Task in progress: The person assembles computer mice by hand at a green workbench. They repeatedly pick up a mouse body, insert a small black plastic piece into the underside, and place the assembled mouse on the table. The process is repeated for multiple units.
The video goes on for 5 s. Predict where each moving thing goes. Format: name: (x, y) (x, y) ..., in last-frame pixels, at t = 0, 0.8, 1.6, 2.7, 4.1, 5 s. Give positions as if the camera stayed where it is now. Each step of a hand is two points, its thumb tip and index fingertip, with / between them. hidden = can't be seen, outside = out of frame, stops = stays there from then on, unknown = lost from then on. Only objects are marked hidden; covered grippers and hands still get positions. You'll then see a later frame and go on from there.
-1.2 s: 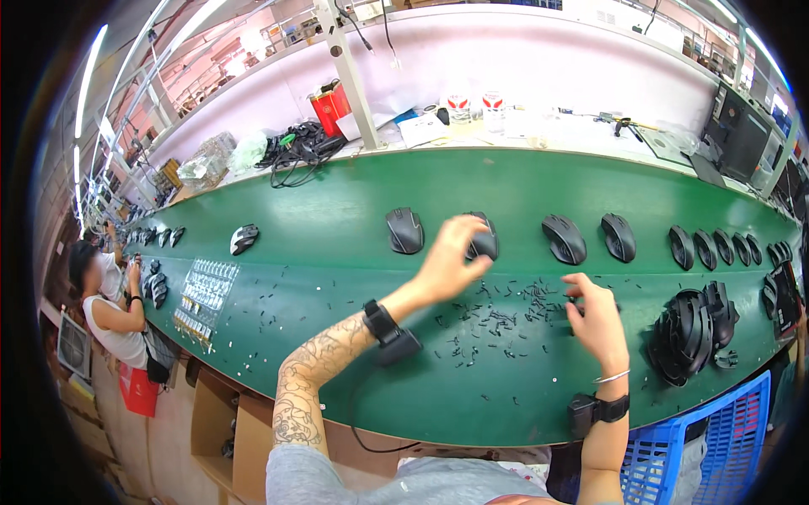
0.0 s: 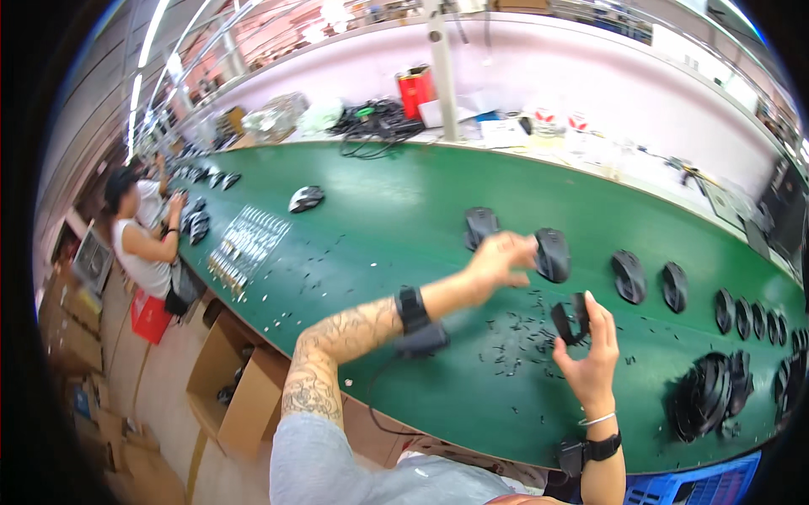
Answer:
black mouse body: (306, 198) (313, 198) (530, 313) (523, 322) (446, 221) (484, 281)
black plastic mouse cover: (571, 321) (576, 313) (533, 329) (518, 325) hidden hidden
left hand: (524, 237)/(522, 242) (316, 213)/(297, 193) (494, 290)/(513, 293) (517, 325)/(508, 306) (426, 212)/(412, 194) (429, 195)/(449, 186)
right hand: (565, 340)/(585, 298) (570, 335)/(576, 309) (525, 357)/(554, 316) (514, 357)/(540, 314) (532, 331)/(535, 323) outside

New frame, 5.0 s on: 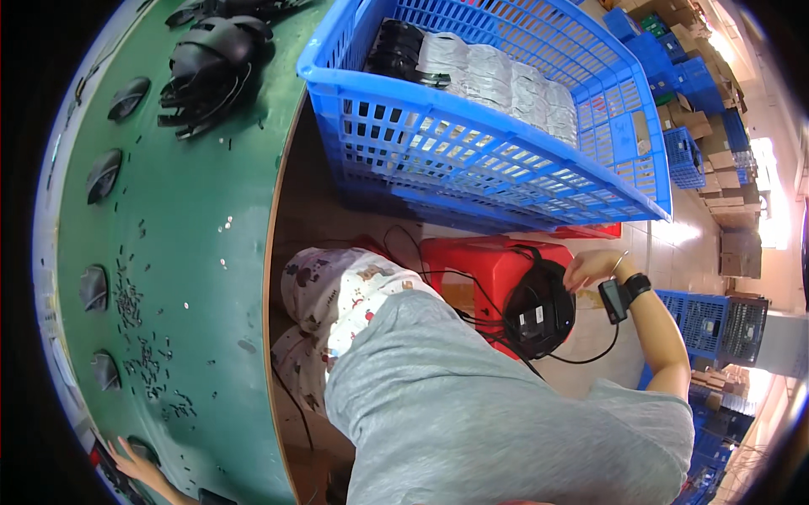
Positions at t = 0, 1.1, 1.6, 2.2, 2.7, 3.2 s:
left hand: (124, 444)/(108, 428) (156, 462)/(145, 446) (157, 461)/(149, 443) (156, 460)/(147, 444) (158, 459)/(147, 442) (165, 463)/(149, 462)
right hand: (568, 287)/(564, 290) (557, 293)/(561, 290) (551, 302)/(564, 297) (544, 330)/(557, 317) (548, 318)/(561, 317) (551, 287)/(546, 256)

